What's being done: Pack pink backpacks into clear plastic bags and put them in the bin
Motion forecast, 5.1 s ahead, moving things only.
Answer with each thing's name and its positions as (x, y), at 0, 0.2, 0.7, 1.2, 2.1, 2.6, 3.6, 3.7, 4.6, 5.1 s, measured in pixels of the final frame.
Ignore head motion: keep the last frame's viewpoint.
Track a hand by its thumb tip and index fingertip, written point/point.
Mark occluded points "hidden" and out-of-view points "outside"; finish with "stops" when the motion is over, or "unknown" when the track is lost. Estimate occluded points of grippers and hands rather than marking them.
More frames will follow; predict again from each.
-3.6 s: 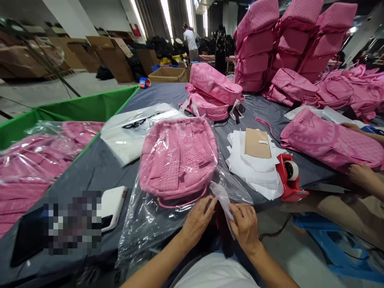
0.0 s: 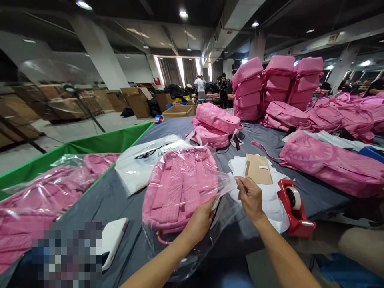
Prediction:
clear plastic bag: (186, 216) (188, 208) (201, 193) (185, 216) (185, 227) (186, 223) (195, 219) (193, 220) (187, 220) (189, 223)
left hand: (212, 211)/(223, 195) (225, 193)/(231, 186) unknown
right hand: (237, 183)/(231, 179) (240, 190)/(234, 182) (248, 218)/(244, 212) (256, 237)/(258, 241) (259, 238)/(261, 237) (247, 214)/(253, 220) (245, 220)/(250, 223) (244, 222)/(250, 222) (248, 205)/(250, 209) (250, 205)/(252, 207)

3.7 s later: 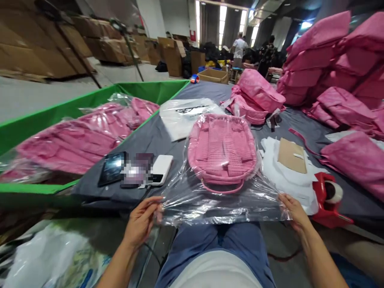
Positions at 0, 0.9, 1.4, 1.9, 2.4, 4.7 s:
clear plastic bag: (222, 178) (218, 174) (220, 177) (222, 171) (223, 172) (223, 165)
left hand: (162, 201)/(163, 196) (151, 186)/(154, 197) (164, 218)/(174, 206) (193, 185)/(190, 176) (217, 199)/(216, 200) (220, 175)/(210, 178)
right hand: (277, 195)/(277, 197) (283, 183)/(280, 188) (286, 183)/(282, 186) (284, 182)/(282, 186) (284, 183)/(281, 186) (287, 199)/(285, 209)

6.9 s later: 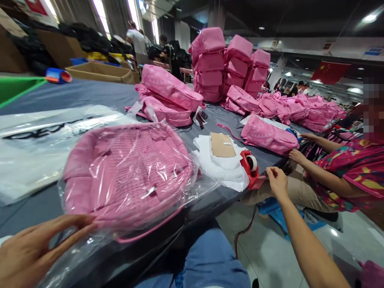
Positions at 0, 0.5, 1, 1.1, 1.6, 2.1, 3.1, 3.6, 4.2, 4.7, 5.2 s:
pink backpack: (129, 176) (129, 176) (129, 176) (129, 176) (129, 176) (129, 176) (150, 171) (148, 168) hidden hidden hidden
clear plastic bag: hidden hidden hidden (153, 190) (149, 184) (148, 185) (157, 186) (159, 183) hidden hidden hidden
right hand: (263, 167)/(263, 173) (262, 170)/(263, 176) (216, 192)/(222, 199) (192, 202)/(201, 209) (121, 209)/(126, 194) (118, 223)/(131, 207) (194, 202)/(198, 184) unknown

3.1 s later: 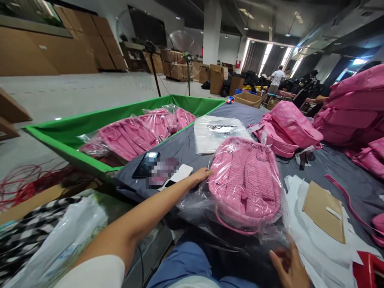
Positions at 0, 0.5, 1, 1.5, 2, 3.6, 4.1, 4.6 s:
pink backpack: (245, 182) (251, 185) (195, 82) (128, 134) stops
clear plastic bag: (241, 196) (247, 198) (193, 82) (124, 136) stops
pink camouflage backpack: (378, 222) (378, 222) (378, 222) (378, 222) (378, 222) (313, 137) (344, 164) (251, 216)
red tape dispenser: (372, 270) (372, 270) (372, 270) (372, 270) outside hidden hidden outside
left hand: (218, 169)/(215, 172) (234, 184)/(231, 163) (135, 133)/(151, 131) (219, 206)/(221, 214) (245, 201)/(240, 205) unknown

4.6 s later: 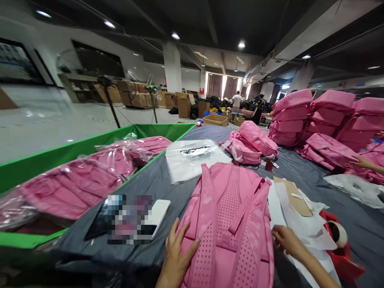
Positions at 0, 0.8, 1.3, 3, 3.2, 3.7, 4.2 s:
pink camouflage backpack: (228, 228) (228, 217) (226, 193) (227, 209) (228, 214) (230, 207) (228, 208)
left hand: (194, 236)/(189, 220) (200, 167)/(199, 171) unknown
right hand: (271, 230)/(275, 235) (215, 185)/(212, 180) (198, 176)/(200, 178) (217, 272)/(213, 263) (249, 238)/(251, 239) (264, 174)/(267, 176) (259, 181)/(266, 180)

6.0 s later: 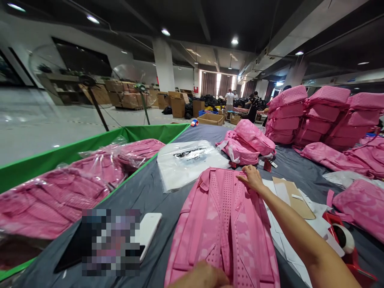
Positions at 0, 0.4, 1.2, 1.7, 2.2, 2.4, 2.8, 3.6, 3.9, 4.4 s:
pink camouflage backpack: (223, 232) (222, 216) (222, 225) (220, 259) (222, 240) (226, 236) (223, 226) (223, 220) stops
left hand: (228, 265)/(215, 287) (212, 166)/(209, 172) (211, 185)/(213, 177) (214, 188)/(214, 191) (236, 204)/(231, 189) (234, 202)/(231, 188) (232, 199)/(229, 187) (219, 191)/(222, 189) (219, 192)/(222, 191) (222, 182)/(223, 182)
right hand: (234, 175)/(239, 172) (234, 178)/(233, 172) (234, 191)/(232, 181) (234, 194)/(231, 189) (229, 183)/(231, 181) (239, 181)/(236, 177) (239, 183)/(236, 176) (215, 183)/(214, 184) (214, 177)/(214, 177) (225, 200)/(220, 193)

